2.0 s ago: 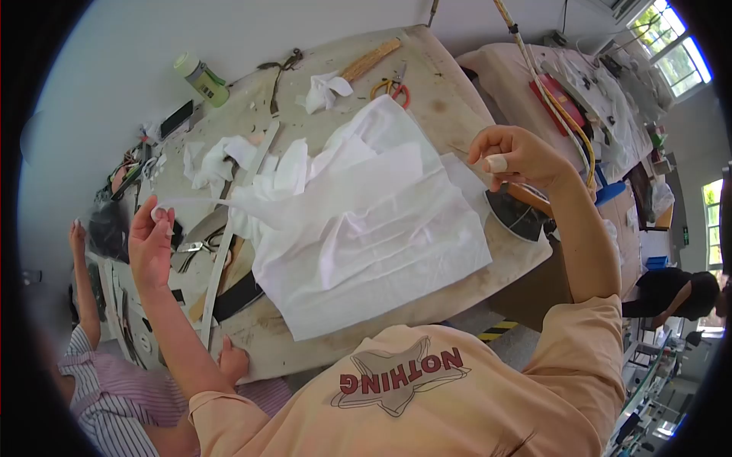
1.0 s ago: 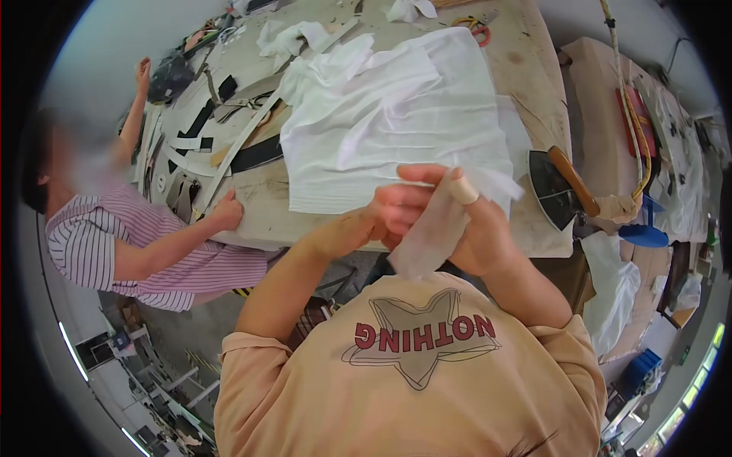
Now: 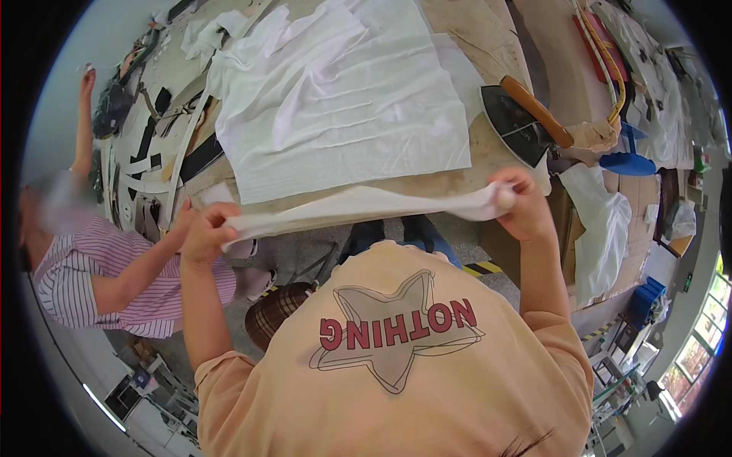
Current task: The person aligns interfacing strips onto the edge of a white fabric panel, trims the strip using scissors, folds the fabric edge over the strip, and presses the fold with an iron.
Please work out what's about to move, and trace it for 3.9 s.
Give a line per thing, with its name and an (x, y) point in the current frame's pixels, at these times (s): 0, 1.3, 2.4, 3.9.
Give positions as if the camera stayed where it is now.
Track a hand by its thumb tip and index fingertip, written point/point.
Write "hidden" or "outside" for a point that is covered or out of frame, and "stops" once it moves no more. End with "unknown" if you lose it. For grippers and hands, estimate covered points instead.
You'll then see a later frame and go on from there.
white interfacing strip: (364, 203) (376, 175) (359, 176) (348, 174)
iron with wooden handle: (520, 119) (520, 119) (520, 119) (426, 168)
left hand: (236, 232)/(233, 220) (275, 182)/(271, 182) (277, 179)/(274, 178) (281, 178)/(274, 179)
right hand: (497, 194)/(489, 174) (464, 160)/(472, 146) (434, 165)/(430, 159) (440, 177)/(434, 156)

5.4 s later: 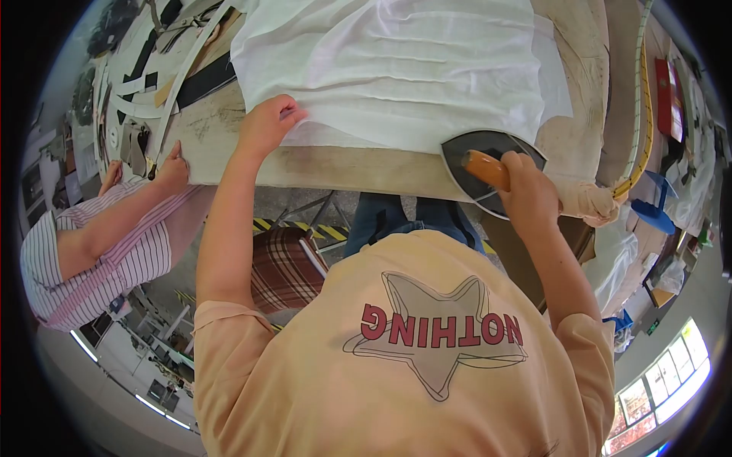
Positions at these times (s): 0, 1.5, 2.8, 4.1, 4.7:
white interfacing strip: (372, 136) (358, 130) (339, 126) (393, 132) (393, 132)
iron with wooden handle: (489, 169) (418, 152) (325, 142) (529, 171) (572, 178)
left hand: (304, 115)/(291, 113) (273, 124)/(261, 125) (240, 132)/(232, 122) (265, 148)/(250, 120) (239, 143)/(232, 129)
right hand: (501, 187)/(508, 170) (429, 164)/(432, 144) (329, 161)/(333, 136) (538, 174)/(551, 164) (582, 178)/(592, 174)

